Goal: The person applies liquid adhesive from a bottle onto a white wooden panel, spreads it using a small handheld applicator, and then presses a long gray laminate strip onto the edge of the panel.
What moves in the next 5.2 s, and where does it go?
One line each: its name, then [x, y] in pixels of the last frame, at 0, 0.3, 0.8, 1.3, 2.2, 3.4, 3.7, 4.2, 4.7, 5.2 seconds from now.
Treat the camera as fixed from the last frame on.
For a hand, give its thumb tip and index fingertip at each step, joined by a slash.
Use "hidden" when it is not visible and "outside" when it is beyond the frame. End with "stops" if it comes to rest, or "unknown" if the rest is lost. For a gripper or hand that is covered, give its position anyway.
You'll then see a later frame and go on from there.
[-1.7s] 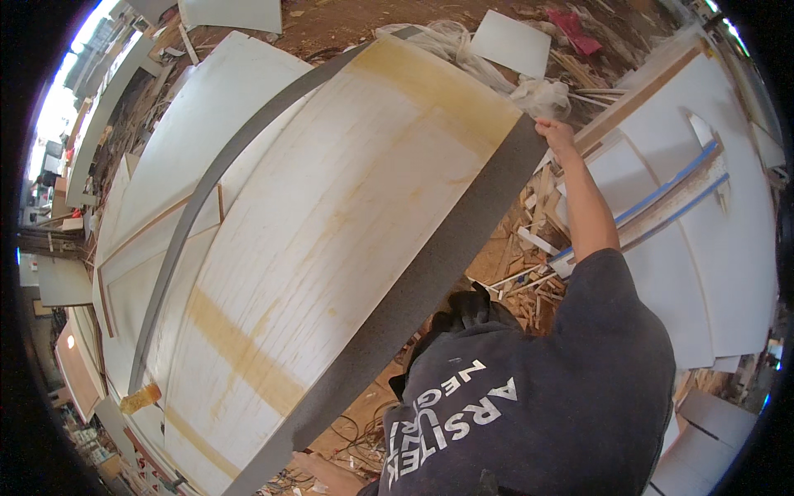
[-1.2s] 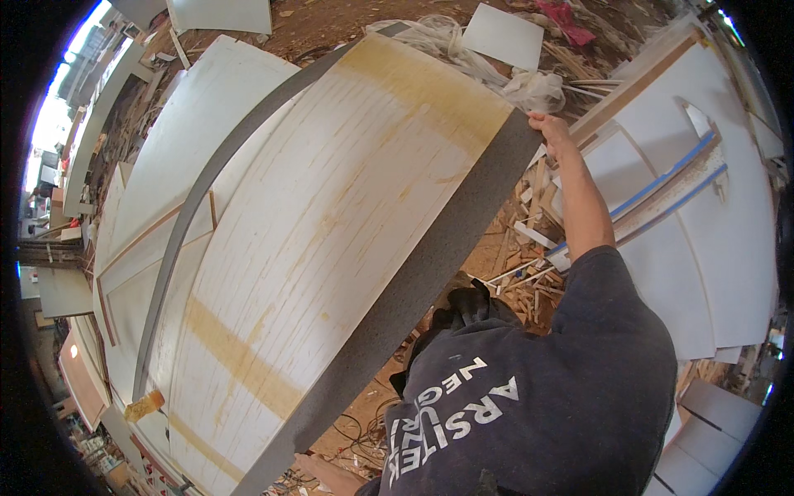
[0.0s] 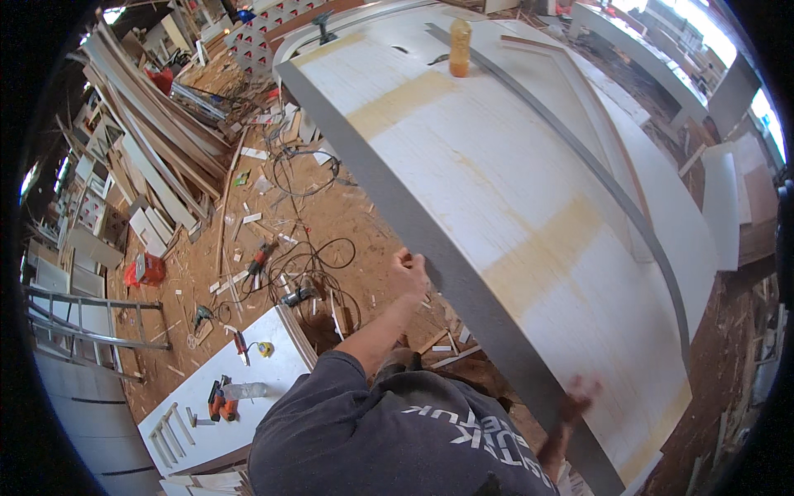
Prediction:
long gray laminate strip: [444, 267] [437, 245] [399, 199] [351, 159] [335, 147] [415, 222] [436, 260] [477, 328] [532, 408] [537, 426]
left hand: [423, 253]/[410, 249] [420, 249]/[406, 238] [375, 169]/[368, 151] [333, 109]/[326, 100] [300, 82]/[298, 72] [343, 151]/[356, 140] [353, 144]/[356, 133] [395, 166]/[404, 148] [514, 360]/[522, 323] [515, 372]/[525, 327]
right hand: [580, 386]/[592, 381] [452, 295]/[457, 276] [411, 222]/[420, 209] [343, 143]/[349, 135] [334, 120]/[337, 114] [423, 226]/[459, 256] [473, 282]/[505, 311] [508, 342]/[539, 367] [586, 452]/[601, 463] [607, 487]/[602, 490]

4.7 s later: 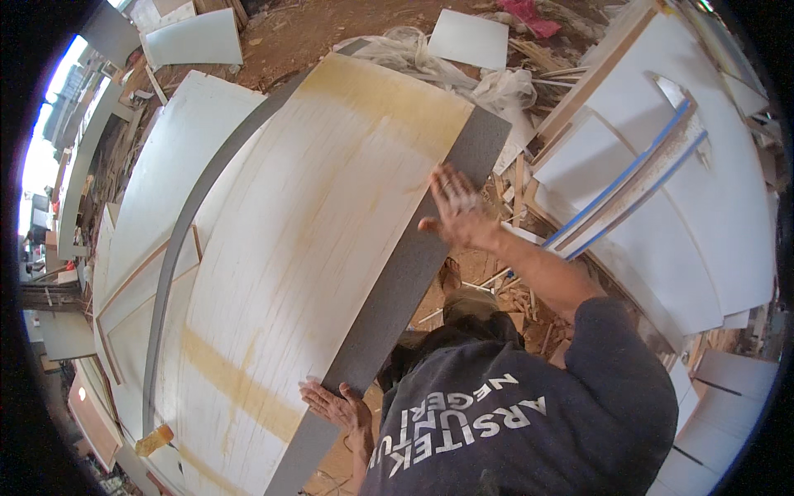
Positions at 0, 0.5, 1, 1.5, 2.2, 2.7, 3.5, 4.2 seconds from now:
long gray laminate strip: [395, 298] [407, 284] [407, 290] [302, 438] stops
long gray laminate strip: [189, 211] [189, 211] [189, 211] [192, 242] [201, 238] [225, 218] [226, 167] hidden
left hand: [342, 383]/[308, 381] [350, 384]/[308, 386] [354, 387]/[312, 392] [469, 383]/[442, 416] [577, 297]/[569, 333] [269, 243]/[278, 212] [218, 236]/[202, 166] unknown
right hand: [421, 228]/[437, 175] [478, 117]/[484, 117] [483, 115]/[481, 119] [338, 55]/[336, 50] [302, 68]/[298, 65] outside [506, 11]/outside [526, 30]/outside

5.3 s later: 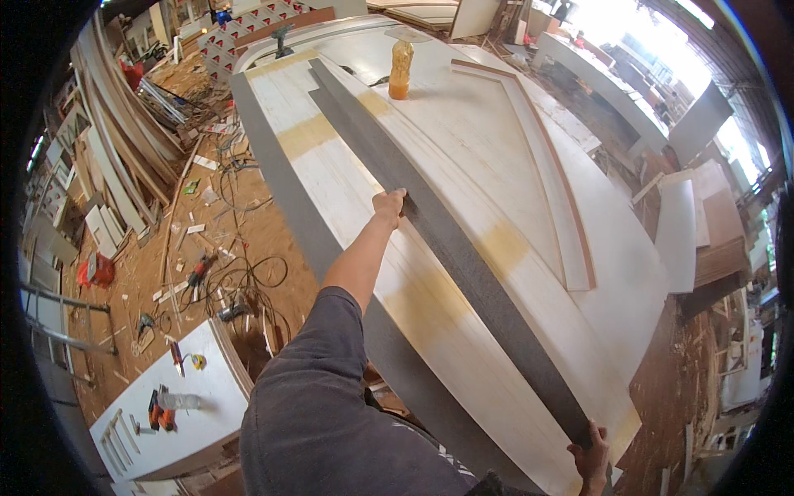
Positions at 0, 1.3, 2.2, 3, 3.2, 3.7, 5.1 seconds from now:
long gray laminate strip: [428, 221] [347, 214] [351, 237] [450, 372] [492, 418] [499, 435] [402, 334]
left hand: [401, 187]/[400, 192] [307, 171]/[295, 156] [314, 183]/[312, 166] [375, 241]/[381, 217] [433, 367]/[454, 341] [428, 370]/[444, 337] [368, 298]/[351, 264]
right hand: [570, 450]/[591, 421] [372, 269]/[393, 248] [356, 265]/[377, 249] [507, 484]/[514, 486] outside outside [558, 477]/[567, 471]

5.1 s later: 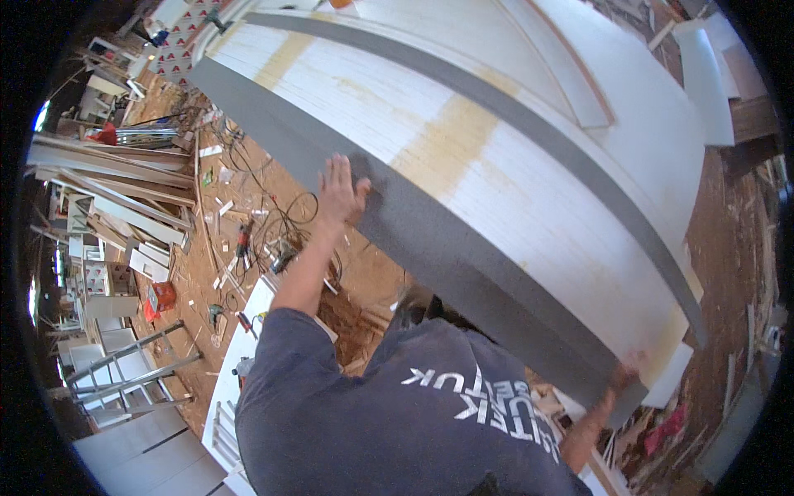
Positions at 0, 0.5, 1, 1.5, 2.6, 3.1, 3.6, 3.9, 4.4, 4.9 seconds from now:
long gray laminate strip: [419, 213] [404, 203] [379, 174] [376, 170] [291, 103] [254, 85] [248, 83] [240, 83] [258, 98] [374, 168]
long gray laminate strip: [496, 102] [496, 102] [496, 102] [496, 102] [496, 102] [496, 102] [496, 102] [496, 102] [307, 23] [313, 24]
left hand: [370, 186]/[345, 161] [366, 183]/[346, 157] [329, 144]/[307, 127] [329, 143]/[308, 127] [262, 109]/[266, 90] [222, 86]/[224, 75] [213, 81]/[217, 69] [209, 77]/[211, 66] [211, 69]/[212, 62] [218, 65]/[216, 59]
right hand: [623, 356]/[631, 349] [473, 290]/[476, 264] [480, 292]/[478, 270] [480, 293]/[481, 273] [307, 143]/[318, 126] [311, 157]/[318, 131] [282, 115]/[292, 101] [263, 111]/[276, 102] [299, 34]/[314, 23] [313, 24]/[321, 17]

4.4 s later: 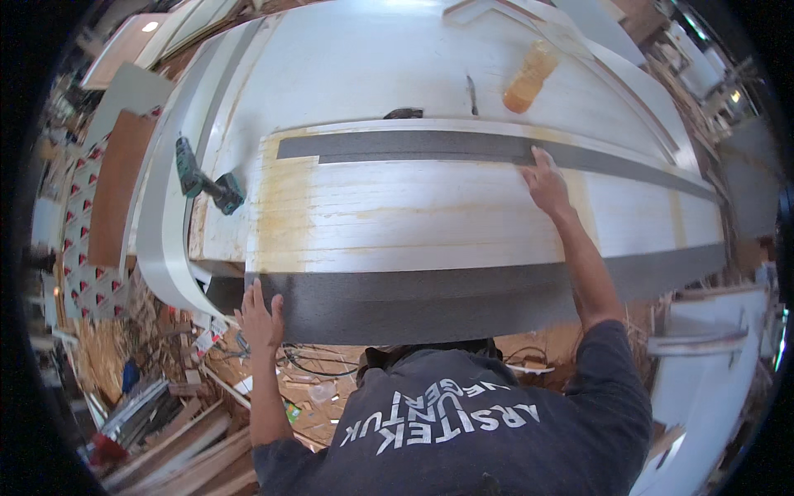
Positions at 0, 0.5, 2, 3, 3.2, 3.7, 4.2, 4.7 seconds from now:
long gray laminate strip: [465, 288] [466, 267] stops
long gray laminate strip: [509, 150] [496, 143] [443, 248] [496, 248] [504, 241] [541, 242] [571, 244] [646, 239]
left hand: [281, 296]/[257, 280] [293, 281]/[259, 271] [297, 281]/[260, 265] [282, 277]/[251, 262] [268, 277]/[237, 263] [494, 291]/[480, 256] [502, 288]/[477, 255] [652, 262]/[641, 237]
right hand: [527, 174]/[539, 153] [509, 150]/[513, 137] [494, 248]/[485, 238] [585, 270]/[597, 253] [573, 273]/[585, 255] [617, 262]/[630, 250] [631, 265]/[642, 255] [654, 282]/[658, 269]

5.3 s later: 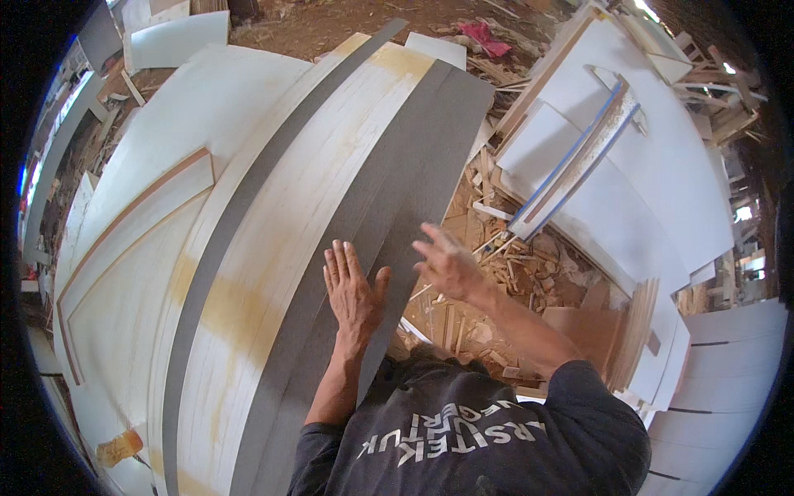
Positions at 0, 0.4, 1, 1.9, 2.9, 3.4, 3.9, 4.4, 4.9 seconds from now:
long gray laminate strip: [329, 242] [356, 206] [377, 176] [320, 277] stops
long gray laminate strip: [230, 223] [230, 223] [230, 223] [239, 212] [274, 269] [299, 236] [313, 225] [361, 161] [367, 149]
left hand: [384, 272]/[346, 247] [405, 224]/[373, 203] [400, 219]/[363, 218] [395, 191]/[363, 208] [390, 176]/[360, 200] [354, 196]/[320, 228] [356, 200]/[321, 230] [350, 221]/[314, 243] unknown
right hand: [422, 267]/[421, 243] [476, 113]/[478, 103] [442, 81]/[439, 83] [369, 70]/[346, 54] [397, 99]/[367, 89] [397, 113]/[368, 106] [397, 121]/[368, 113] [422, 56]/[421, 56] [425, 69]/[422, 71]

